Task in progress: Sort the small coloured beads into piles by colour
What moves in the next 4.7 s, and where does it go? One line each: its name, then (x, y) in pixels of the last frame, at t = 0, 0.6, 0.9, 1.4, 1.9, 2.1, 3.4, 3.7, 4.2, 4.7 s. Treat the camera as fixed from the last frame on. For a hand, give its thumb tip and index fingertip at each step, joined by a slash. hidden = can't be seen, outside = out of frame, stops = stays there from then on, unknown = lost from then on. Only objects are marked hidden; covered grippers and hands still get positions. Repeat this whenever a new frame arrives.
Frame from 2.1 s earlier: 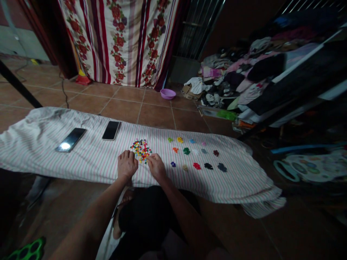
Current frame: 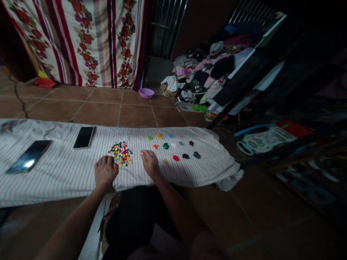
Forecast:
small yellow bead: (141, 152) (176, 158) (173, 160) (171, 160) (171, 160) (171, 160) (162, 135) (163, 135) hidden hidden
right hand: (142, 155)/(140, 153) (177, 161)/(174, 157) (174, 162)/(171, 159) (172, 162)/(169, 159) (172, 163)/(170, 160) (173, 162)/(171, 159) (164, 136)/(161, 136) (166, 136)/(162, 136) (148, 137)/(145, 136) (123, 151)/(123, 152)

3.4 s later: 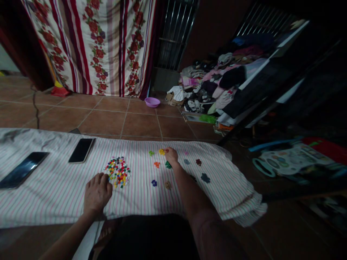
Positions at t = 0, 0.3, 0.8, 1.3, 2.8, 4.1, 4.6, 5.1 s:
small pink bead: hidden hidden hidden (118, 165) (130, 161) (188, 153) hidden hidden
right hand: (167, 152)/(164, 152) (169, 152)/(165, 151) (149, 153)/(145, 152) (119, 168)/(120, 169) (130, 163)/(128, 162) (190, 156)/(187, 153) unknown

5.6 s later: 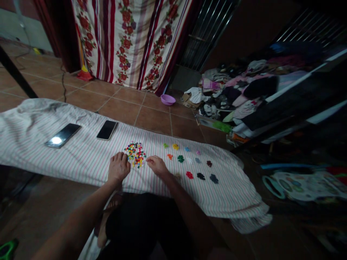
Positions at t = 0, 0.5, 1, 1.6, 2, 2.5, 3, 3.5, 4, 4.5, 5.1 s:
small pink bead: hidden (142, 161) (144, 162) (159, 160) (179, 157) (201, 156) (201, 155) (201, 154) (202, 155) hidden hidden
right hand: (149, 163)/(146, 162) (143, 164)/(141, 164) (145, 164)/(143, 164) (160, 163)/(157, 161) (178, 159)/(176, 157) (202, 158)/(199, 156) unknown

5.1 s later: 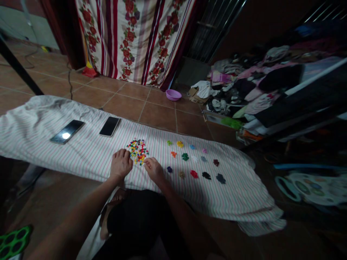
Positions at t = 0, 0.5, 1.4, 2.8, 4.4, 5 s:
small orange bead: hidden hidden (143, 152) (174, 153) hidden hidden
small orange bead: hidden hidden hidden hidden (143, 152) (151, 153)
right hand: (146, 165)/(143, 164) (147, 157)/(143, 156) (143, 156)/(140, 156) (177, 155)/(174, 153) (144, 154)/(143, 154) (152, 155)/(150, 153)

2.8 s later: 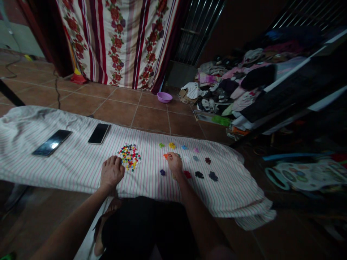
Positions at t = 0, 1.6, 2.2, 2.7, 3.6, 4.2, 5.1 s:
small orange bead: hidden (135, 157) (143, 157) (167, 155) (167, 156) (167, 156) hidden
right hand: (170, 156)/(167, 155) (136, 159)/(135, 159) (144, 159)/(142, 158) (169, 157)/(167, 155) (169, 158)/(166, 156) (170, 159)/(168, 156) (163, 157)/(162, 152)

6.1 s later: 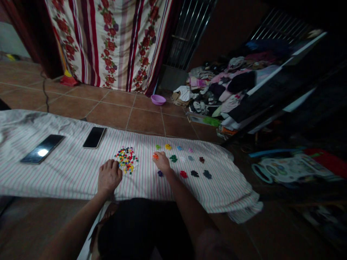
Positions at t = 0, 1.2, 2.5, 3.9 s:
right hand: (154, 159)/(154, 155) (155, 160)/(151, 157) (153, 159)/(150, 155) (141, 167)/(138, 166)

